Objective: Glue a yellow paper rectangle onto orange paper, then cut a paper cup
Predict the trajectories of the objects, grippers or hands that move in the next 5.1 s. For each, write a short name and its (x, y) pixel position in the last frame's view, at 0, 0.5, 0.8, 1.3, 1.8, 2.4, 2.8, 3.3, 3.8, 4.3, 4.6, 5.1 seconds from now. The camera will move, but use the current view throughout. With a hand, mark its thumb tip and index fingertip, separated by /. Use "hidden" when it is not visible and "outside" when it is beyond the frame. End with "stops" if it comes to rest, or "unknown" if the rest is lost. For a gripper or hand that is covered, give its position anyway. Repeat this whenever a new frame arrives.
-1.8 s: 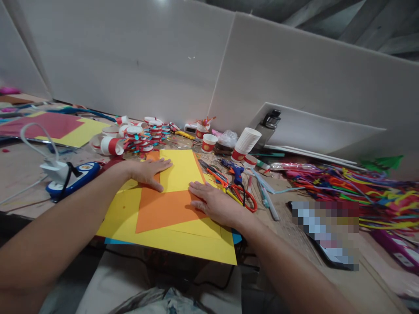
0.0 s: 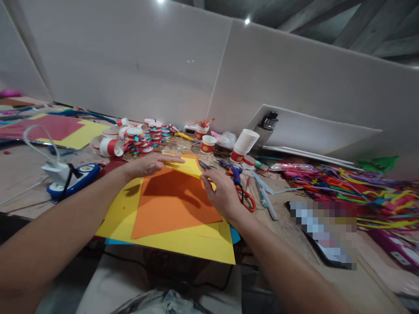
blue hot glue gun: (234, 170) (234, 170) (234, 170) (234, 170) (234, 170) (236, 168) (234, 160) (209, 182) (215, 180) (220, 180) (220, 180) (212, 180)
left hand: (168, 168)/(182, 163) (174, 161)/(180, 162) (167, 178)/(178, 178) (184, 193)/(183, 187) (184, 192)/(182, 189) (180, 185)/(180, 186) stops
right hand: (204, 179)/(198, 182) (202, 178)/(200, 169) (196, 190)/(194, 188) (194, 191)/(195, 192) (200, 183)/(200, 183) (235, 174)/(236, 175) (233, 179)/(230, 165) (212, 192)/(207, 184) (217, 190)/(212, 183) (224, 188)/(220, 185) (224, 188)/(221, 184) (214, 190)/(210, 184)

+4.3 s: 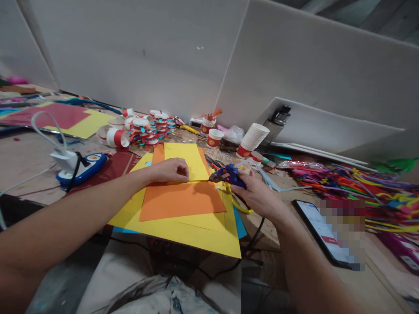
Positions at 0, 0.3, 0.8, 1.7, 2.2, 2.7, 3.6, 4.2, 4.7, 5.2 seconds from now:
blue hot glue gun: (228, 174) (228, 174) (220, 175) (200, 175) (191, 176) (187, 175) (214, 175) (226, 175) (230, 175) (247, 157)
right hand: (231, 183)/(227, 180) (232, 183)/(228, 179) (221, 185)/(217, 178) (198, 187)/(198, 181) (192, 187)/(191, 181) (191, 188)/(189, 181) (213, 186)/(212, 180) (229, 185)/(223, 179) (232, 184)/(230, 183) (246, 163)/(244, 167)

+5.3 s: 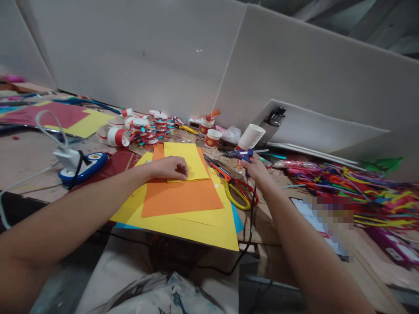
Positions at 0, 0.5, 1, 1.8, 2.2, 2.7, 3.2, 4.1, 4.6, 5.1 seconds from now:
small yellow paper rectangle: (185, 159) (185, 159) (186, 161) (184, 162) (185, 163) (177, 129) (176, 127) (132, 80) (150, 103) (152, 104)
large orange paper sheet: (181, 194) (181, 194) (181, 194) (181, 194) (181, 194) (181, 194) (181, 194) (181, 194) (176, 169) (208, 148)
blue hot glue gun: (244, 156) (240, 166) stops
left hand: (185, 178)/(184, 178) (186, 181)/(185, 177) (182, 184)/(182, 174) (175, 165)/(177, 156) (178, 160)/(184, 157) (168, 131)/(166, 129) (167, 127)/(167, 122) (124, 95)/(131, 88) (136, 107)/(140, 101) (136, 108)/(141, 104)
right hand: (241, 160)/(240, 165) (205, 171)/(202, 163) (196, 199)/(194, 179) (187, 189)/(190, 170) (183, 183)/(184, 178) (227, 142)/(232, 126) (203, 152)/(204, 142) (175, 194)/(178, 167) (181, 190)/(180, 191) (236, 140)/(228, 141)

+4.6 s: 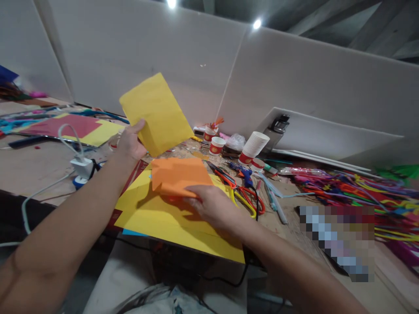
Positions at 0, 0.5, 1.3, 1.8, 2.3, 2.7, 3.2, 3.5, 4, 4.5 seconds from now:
small yellow paper rectangle: (157, 115) (159, 116) (185, 154) (155, 108) (137, 101) (131, 93) (137, 97) (167, 121) (168, 128) (171, 135)
large orange paper sheet: (181, 177) (212, 156) (226, 160) (241, 136) (174, 234) (178, 209) (174, 195) (171, 186) (177, 198) (175, 201)
small orange paper rectangle: hidden (183, 152) (191, 136) (196, 126) (178, 107) (175, 98) (179, 99) (200, 132) (198, 131) (201, 134)
left hand: (145, 119)/(148, 113) (145, 120)/(150, 116) (179, 148)/(182, 147) (148, 117)/(147, 112) (131, 110)/(125, 102) (123, 105)/(127, 98) (133, 110)/(132, 105) (157, 128)/(157, 121) (159, 133)/(161, 124) (164, 139)/(162, 127)
right hand: (186, 198)/(185, 199) (240, 149)/(232, 150) (246, 148)/(237, 148) (256, 147)/(248, 145) (226, 201)/(203, 205) (231, 190)/(211, 186) (213, 217)/(192, 209) (211, 195)/(196, 181) (203, 197)/(211, 171) (206, 200)/(211, 176)

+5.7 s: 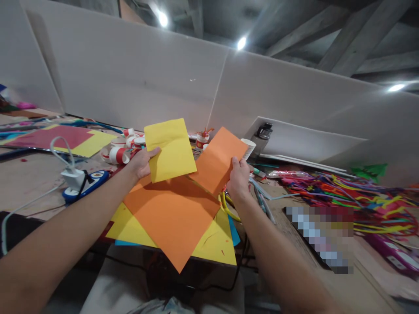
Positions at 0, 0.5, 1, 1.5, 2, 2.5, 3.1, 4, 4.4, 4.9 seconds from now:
small yellow paper rectangle: (170, 151) (174, 155) (175, 162) (168, 171) (166, 212) (163, 211) (182, 212) (185, 212) stops
large orange paper sheet: (175, 214) (175, 214) (175, 214) (175, 214) (175, 214) (159, 227) (173, 228) (178, 226) stops
small orange paper rectangle: (217, 161) (213, 164) (195, 168) (188, 171) (182, 201) (186, 198) (187, 193) (191, 191) stops
stack of paper cups: (248, 147) (248, 147) (248, 147) (248, 147) (248, 147) (248, 147) (248, 147) (248, 147) (245, 148) (240, 152)
left hand: (162, 150)/(166, 143) (164, 148)/(169, 146) (188, 168)/(189, 157) (179, 159)/(182, 154) (171, 165)/(167, 163) (173, 177)/(164, 166) (172, 180)/(176, 164) (194, 183)/(195, 178) (192, 176)/(192, 174) (190, 174)/(191, 171)
right hand: (231, 157)/(227, 155) (229, 155)/(225, 154) (208, 158)/(209, 156) (199, 166)/(197, 167) (190, 188)/(191, 181) (171, 289)/(175, 221) (200, 220)/(195, 198) (191, 202)/(186, 192) (242, 147)/(237, 146) (249, 144)/(247, 147)

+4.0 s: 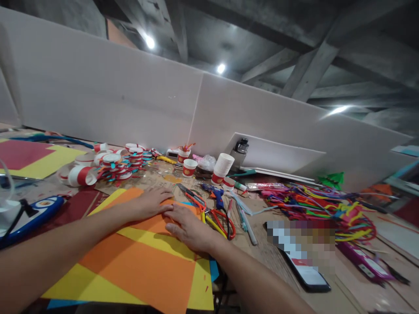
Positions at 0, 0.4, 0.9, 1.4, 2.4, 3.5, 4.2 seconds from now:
red and white paper cup: hidden hidden hidden hidden (218, 158) (192, 140) (175, 171)
left hand: (172, 202)/(174, 196) (169, 194)/(171, 192) (167, 192)/(169, 189) (166, 193)/(169, 189) (204, 159)/(206, 160) (183, 132)/(185, 133) (169, 168)/(170, 170)
right hand: (165, 228)/(159, 215) (219, 162)/(214, 161) (228, 158)/(226, 160) (216, 169)/(241, 158) (212, 172)/(221, 163) (215, 169)/(225, 165) (214, 166)/(221, 161)

